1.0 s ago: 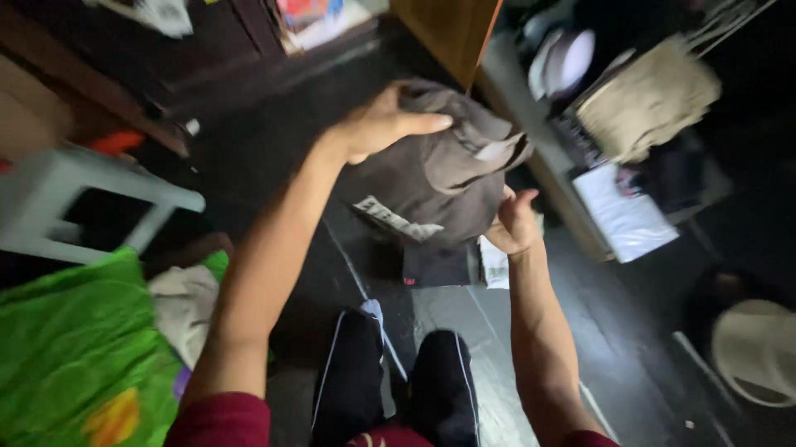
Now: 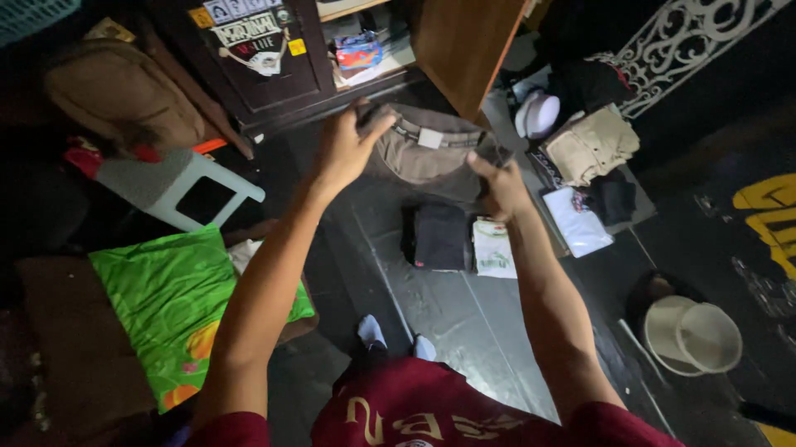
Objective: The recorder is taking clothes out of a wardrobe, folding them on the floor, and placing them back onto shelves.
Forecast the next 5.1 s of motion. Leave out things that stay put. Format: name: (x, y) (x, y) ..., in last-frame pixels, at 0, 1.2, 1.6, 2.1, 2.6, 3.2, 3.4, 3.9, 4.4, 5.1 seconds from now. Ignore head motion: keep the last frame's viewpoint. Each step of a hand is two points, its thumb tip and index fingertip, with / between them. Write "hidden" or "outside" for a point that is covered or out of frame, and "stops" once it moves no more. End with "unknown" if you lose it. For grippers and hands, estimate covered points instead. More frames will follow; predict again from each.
dark brown Everlast T-shirt: (429, 159) (393, 66) (399, 24) outside outside outside outside outside outside outside
left hand: (393, 120)/(379, 109) (335, 36)/(336, 20) (359, 42)/(360, 34) outside outside outside outside outside outside outside
right hand: (468, 158)/(471, 148) (450, 23)/(454, 23) outside outside outside outside outside outside outside outside

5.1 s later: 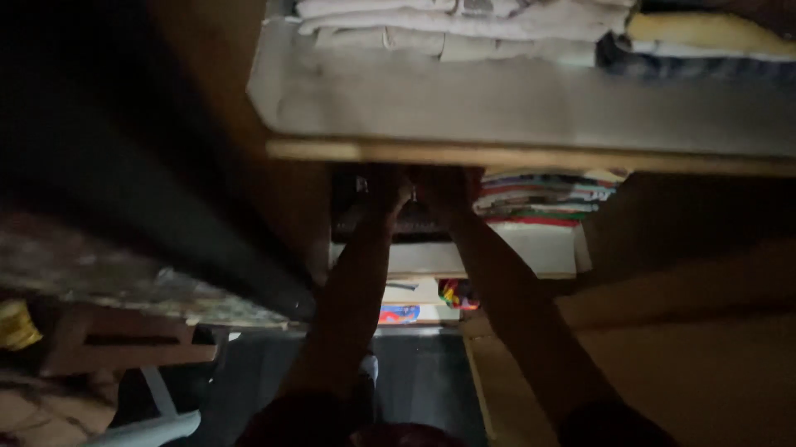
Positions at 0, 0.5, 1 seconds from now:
dark brown Everlast T-shirt: (392, 205) (402, 170) (403, 181)
left hand: (401, 155)/(381, 118) (378, 220)/(368, 202) (385, 150)/(404, 140)
right hand: (425, 152)/(433, 121) (435, 251)/(441, 222) (439, 276)/(442, 245)

